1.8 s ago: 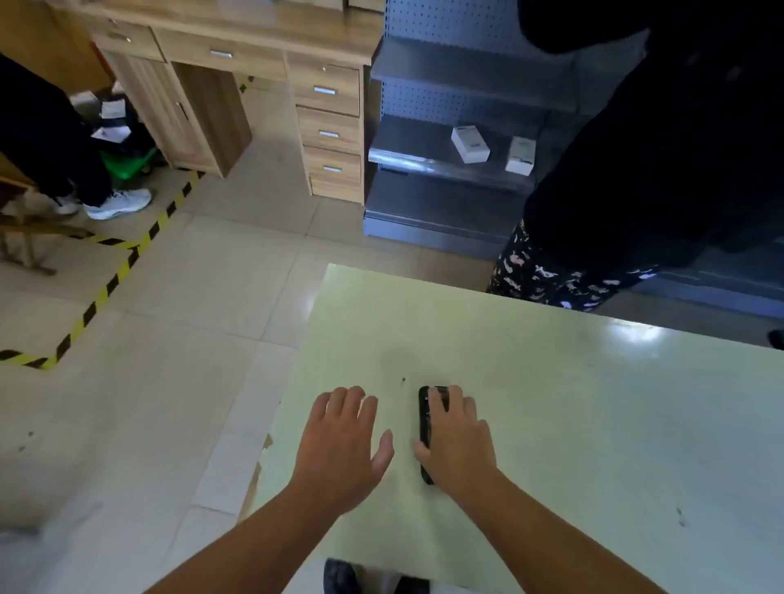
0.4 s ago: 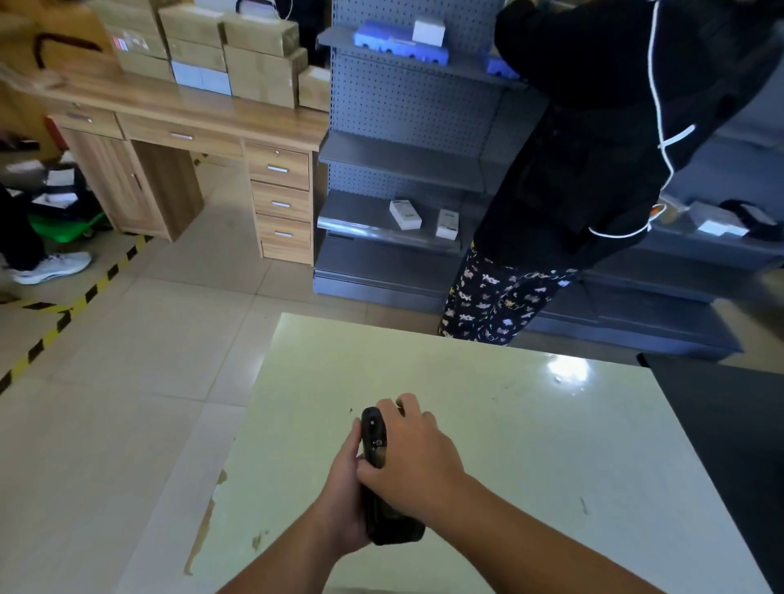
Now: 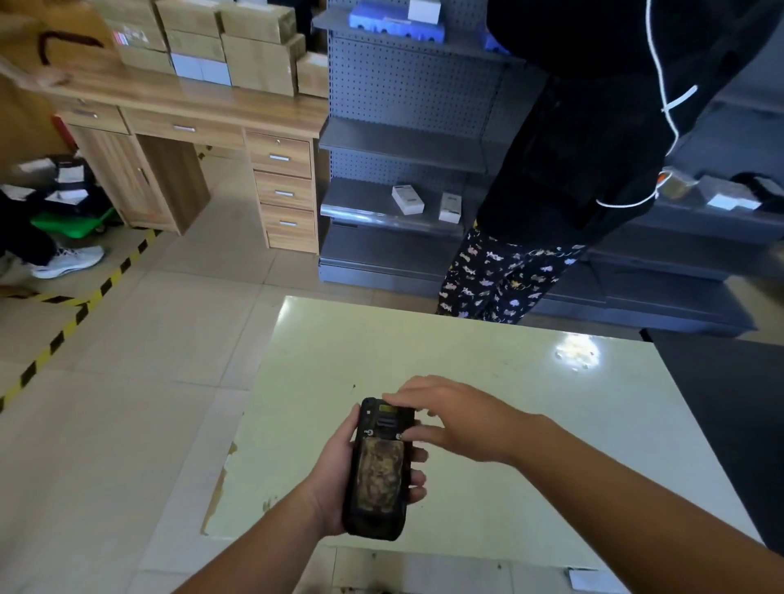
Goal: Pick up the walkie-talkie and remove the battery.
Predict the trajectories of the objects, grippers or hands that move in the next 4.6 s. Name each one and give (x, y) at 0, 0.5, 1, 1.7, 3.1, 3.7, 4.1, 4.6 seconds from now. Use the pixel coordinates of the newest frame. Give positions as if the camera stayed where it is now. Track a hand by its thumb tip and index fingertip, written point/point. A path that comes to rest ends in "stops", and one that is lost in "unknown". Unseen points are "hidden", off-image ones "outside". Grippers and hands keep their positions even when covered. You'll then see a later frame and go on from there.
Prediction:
black walkie-talkie: (379, 468) (379, 486) (384, 475) (379, 473) (385, 440) (383, 443) (375, 433) (359, 431)
worn brown and black battery cover: (380, 475) (379, 488) (386, 482) (379, 482) (392, 452) (392, 453) (386, 431) (390, 393)
left hand: (369, 398)/(421, 434) (377, 410)/(424, 456) (380, 402)/(428, 450) (367, 405)/(413, 445) (355, 382)/(412, 404) (346, 388)/(408, 405) (341, 385)/(398, 394) (322, 386)/(388, 397)
right hand: (400, 429)/(381, 405) (401, 435)/(400, 417) (364, 441)/(376, 424) (363, 428)/(374, 424) (389, 418)/(372, 415) (401, 398)/(395, 406) (366, 432)/(389, 376) (367, 397)/(396, 344)

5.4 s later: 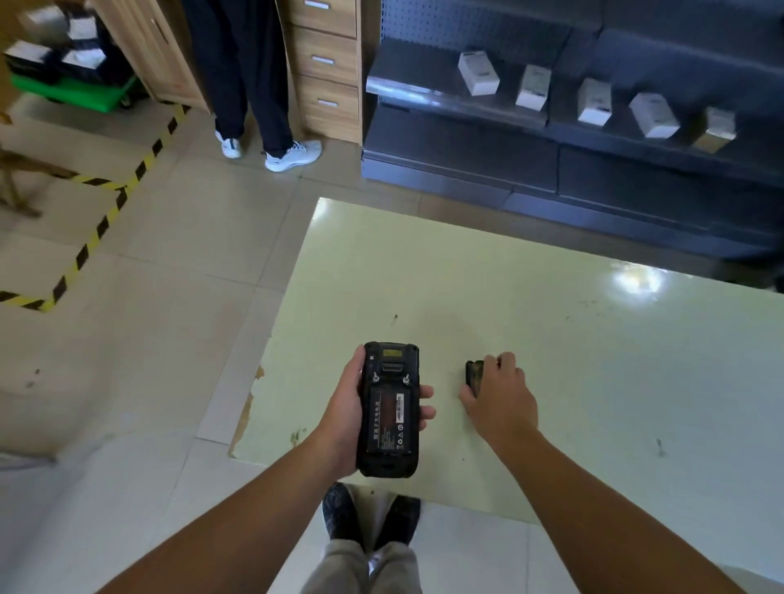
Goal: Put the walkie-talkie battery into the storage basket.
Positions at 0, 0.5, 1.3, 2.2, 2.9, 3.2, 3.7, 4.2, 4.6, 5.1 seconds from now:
black walkie-talkie: (390, 409) (393, 406) (415, 425) (424, 417) (403, 384) (402, 381) (417, 368) stops
worn brown and black battery cover: (475, 377) (480, 390) stops
black rectangular battery: (390, 418) (394, 415) (412, 437) (426, 434) (493, 457) (534, 454) (760, 475) outside outside outside
left hand: (361, 349)/(415, 371) (368, 347)/(415, 368) (393, 362)/(442, 402) (407, 362)/(450, 383) (425, 385)/(404, 328) (418, 376)/(381, 338) (657, 448)/(612, 421) outside outside outside
right hand: (466, 381)/(488, 371) (471, 390)/(494, 350) (420, 464)/(428, 407) (402, 459)/(429, 403) (484, 479)/(491, 440) (524, 470)/(541, 442) (753, 497)/(769, 458) outside outside outside

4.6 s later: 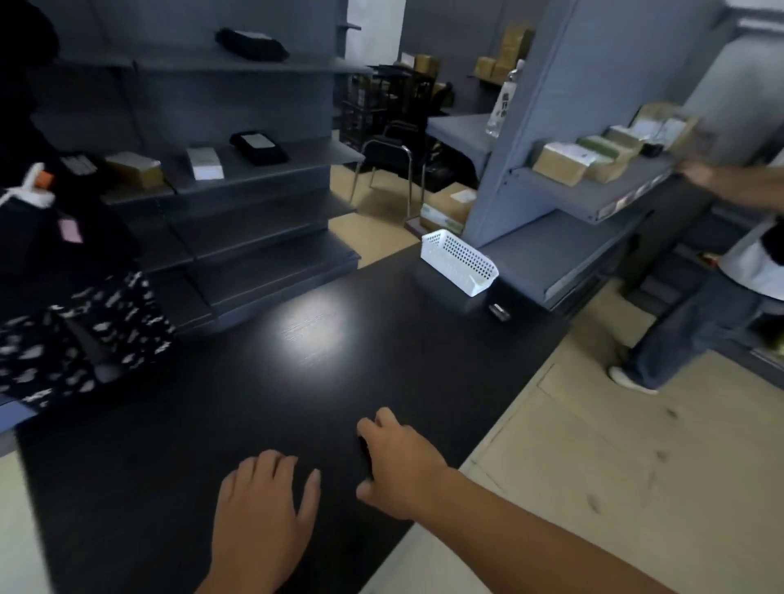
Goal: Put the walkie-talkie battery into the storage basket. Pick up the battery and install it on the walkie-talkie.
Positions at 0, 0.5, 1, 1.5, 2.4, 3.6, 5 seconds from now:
black rectangular battery: (366, 453) (502, 332) (520, 285) (465, 263) (464, 272) hidden hidden
black rectangular battery: (499, 311) (499, 311) (499, 311) (499, 311) (500, 313) (374, 536) hidden
left hand: (317, 479)/(298, 471) (476, 333)/(449, 335) (493, 282)/(472, 289) (468, 272)/(450, 280) (463, 291)/(447, 307) outside unknown
right hand: (359, 482)/(361, 431) (505, 347)/(497, 320) (523, 294)/(515, 278) (468, 271)/(462, 259) (507, 321)/(483, 306) (389, 550)/(338, 556) unknown

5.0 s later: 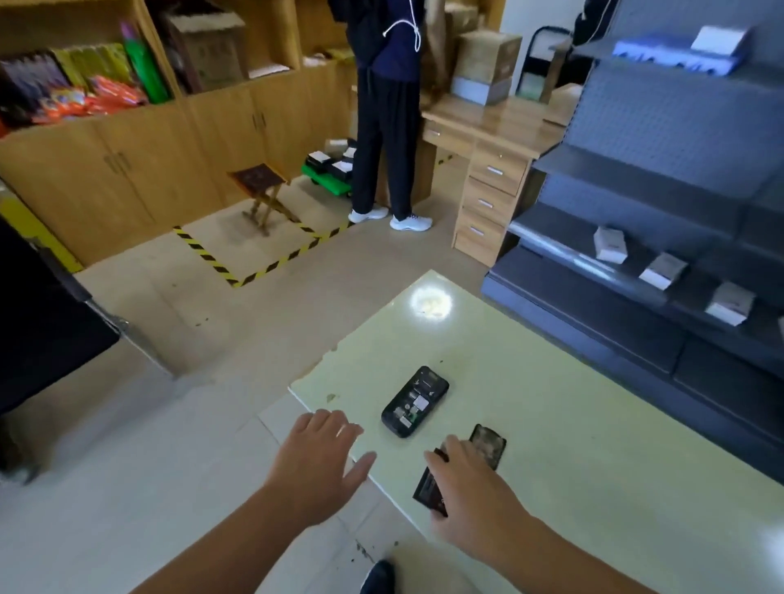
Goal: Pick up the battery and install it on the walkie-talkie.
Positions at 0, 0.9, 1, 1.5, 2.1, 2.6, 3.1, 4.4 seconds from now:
black walkie-talkie: (415, 400) (422, 391) (423, 391) (419, 396) (428, 381) (428, 381) (435, 363) (427, 340)
worn brown and black battery cover: (486, 446) (486, 446) (486, 446) (486, 446) (486, 446) hidden hidden (428, 333)
black rectangular battery: (432, 485) (427, 444) (426, 442) (439, 446) (418, 367) (422, 368) (431, 345) hidden
left hand: (370, 454)/(353, 443) (432, 409)/(408, 380) (431, 410)/(408, 381) (435, 405)/(431, 398) (429, 340)/(460, 385) (431, 342)/(458, 381) (436, 326)/(466, 366) (431, 306)/(462, 334)
right hand: (433, 497)/(430, 459) (440, 482)/(435, 458) (441, 466)/(436, 461) (448, 489)/(443, 437) (411, 417)/(415, 384) (417, 403)/(424, 374) (424, 374)/(430, 352) (426, 330)/(429, 299)

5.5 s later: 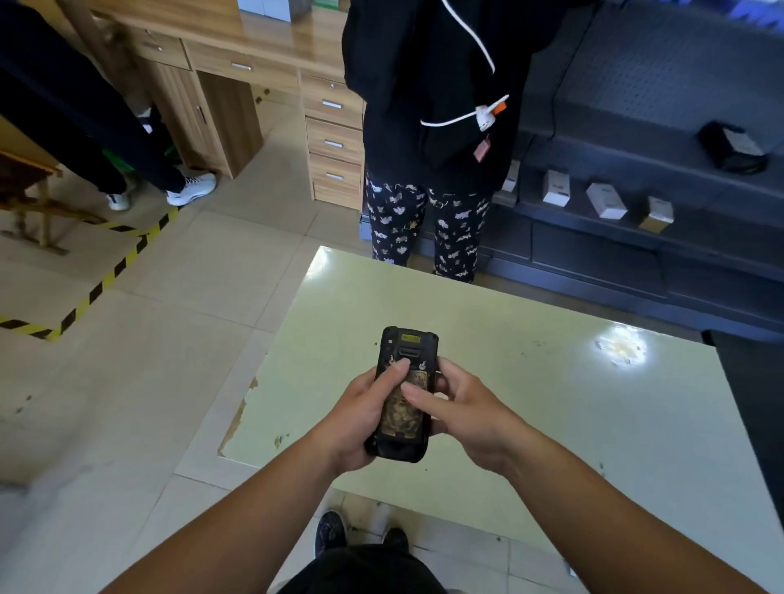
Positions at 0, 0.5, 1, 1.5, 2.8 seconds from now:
left hand: (408, 363)/(429, 373) (399, 364)/(424, 381) (396, 364)/(423, 383) (394, 367)/(430, 388) (362, 383)/(355, 369)
right hand: (402, 388)/(400, 362) (426, 366)/(433, 387) (437, 405)/(409, 390) (440, 389)/(437, 402) (390, 382)/(417, 357)

